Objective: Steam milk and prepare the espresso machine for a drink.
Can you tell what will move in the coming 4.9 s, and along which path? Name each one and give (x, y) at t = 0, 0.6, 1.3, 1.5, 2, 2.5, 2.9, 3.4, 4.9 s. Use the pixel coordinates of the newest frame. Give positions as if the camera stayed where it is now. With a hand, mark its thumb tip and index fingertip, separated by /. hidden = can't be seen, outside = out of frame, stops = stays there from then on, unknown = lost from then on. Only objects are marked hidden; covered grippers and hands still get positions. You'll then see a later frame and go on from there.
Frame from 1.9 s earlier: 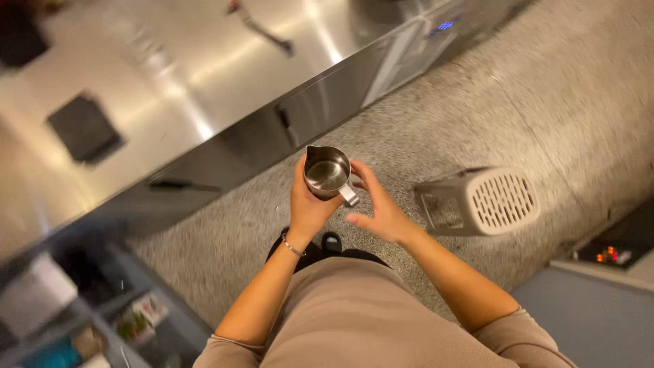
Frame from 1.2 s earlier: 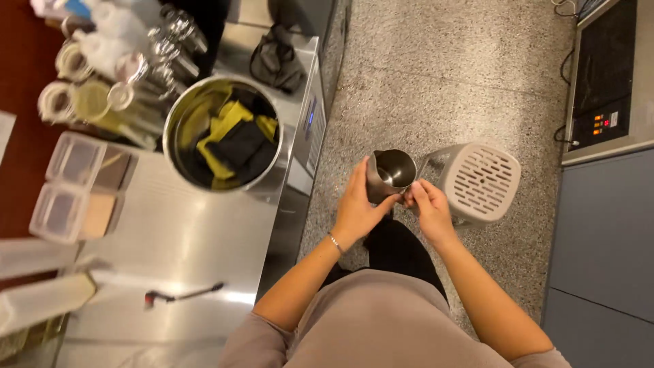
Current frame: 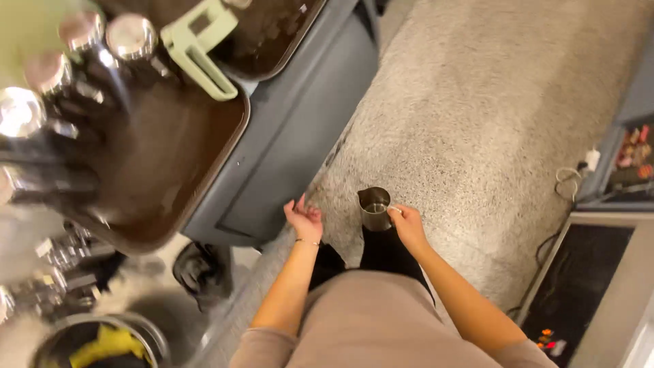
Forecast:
stainless steel milk pitcher: (375, 209) (334, 107) (280, 172) (269, 185) (276, 176) (292, 157) (269, 195) (271, 164) outside
left hand: (291, 200)/(298, 195) (278, 191)/(270, 184) (291, 225)/(286, 221) (302, 222)/(298, 218) (289, 224)/(284, 219) (243, 213)/(243, 207) (291, 241)/(293, 228) (261, 212)/(248, 206) outside
right hand: (390, 210)/(389, 218) (348, 125)/(354, 124) (238, 167)/(243, 161) (245, 187)/(248, 181) (274, 149)/(273, 147) (291, 152)/(287, 149) (281, 190)/(280, 188) (266, 143)/(279, 151) outside

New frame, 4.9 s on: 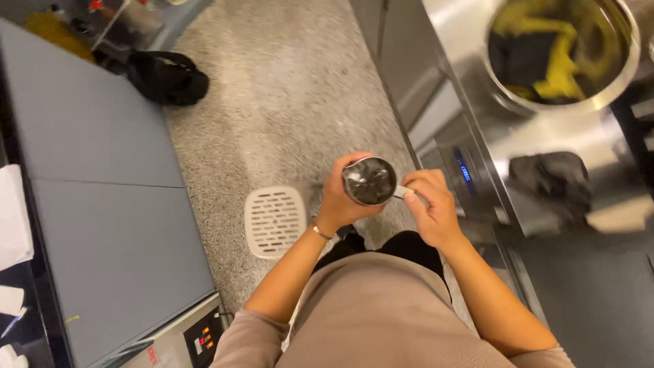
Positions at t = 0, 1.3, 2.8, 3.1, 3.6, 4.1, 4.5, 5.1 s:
stainless steel milk pitcher: (370, 181) outside outside outside stops
left hand: (389, 204)/(365, 154) outside outside outside outside outside stops
right hand: (405, 194)/(405, 192) outside outside outside outside outside stops

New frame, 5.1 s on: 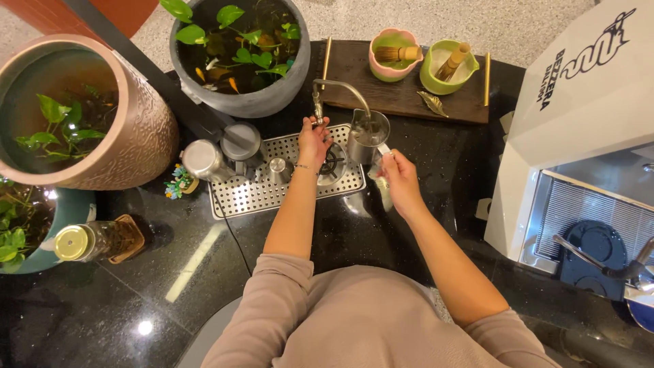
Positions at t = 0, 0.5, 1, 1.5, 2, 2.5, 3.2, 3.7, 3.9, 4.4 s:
stainless steel milk pitcher: (368, 137) (370, 138) (372, 147) (453, 262) outside outside outside outside outside outside
left hand: (306, 118)/(316, 120) (310, 120)/(317, 116) (322, 124)/(307, 112) (459, 234)/(463, 238) outside outside outside outside outside outside
right hand: (389, 155)/(385, 168) (392, 154)/(387, 167) (397, 162)/(395, 176) (483, 285)/(478, 294) outside outside outside outside outside outside

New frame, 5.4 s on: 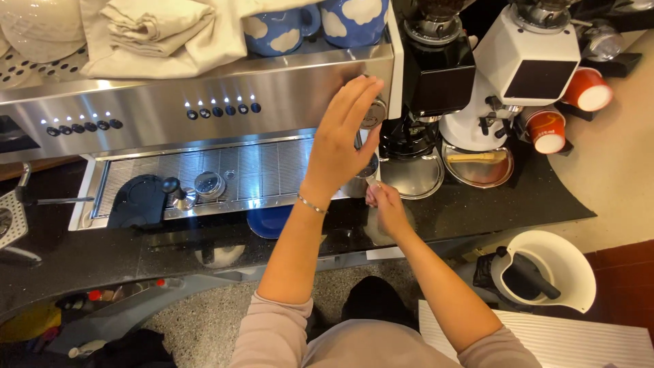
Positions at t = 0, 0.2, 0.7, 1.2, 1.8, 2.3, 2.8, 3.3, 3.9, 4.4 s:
left hand: (376, 126)/(375, 83) (386, 120)/(369, 90) (391, 104)/(385, 97) (384, 118)/(373, 84) (384, 110)/(352, 88) (392, 110)/(381, 92) (385, 118)/(373, 85) (384, 118)/(374, 92) stops
right hand: (372, 185)/(374, 199) (372, 182)/(374, 200) (370, 176)/(372, 196) (370, 179)/(373, 183) (349, 187)/(378, 150) (346, 186)/(369, 150) (347, 185)/(368, 156) (347, 184)/(369, 152) (355, 191)/(372, 154) (348, 196)/(368, 160)

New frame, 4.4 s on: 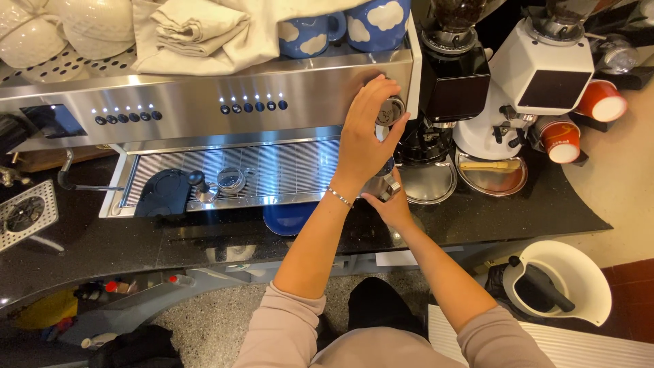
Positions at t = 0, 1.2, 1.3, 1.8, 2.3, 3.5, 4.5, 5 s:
left hand: (405, 117)/(397, 90) (404, 120)/(395, 91) (403, 120)/(394, 90) (404, 123)/(396, 91) (404, 121)/(395, 90) (406, 115)/(391, 90) (407, 107)/(380, 94) (406, 105)/(381, 90)

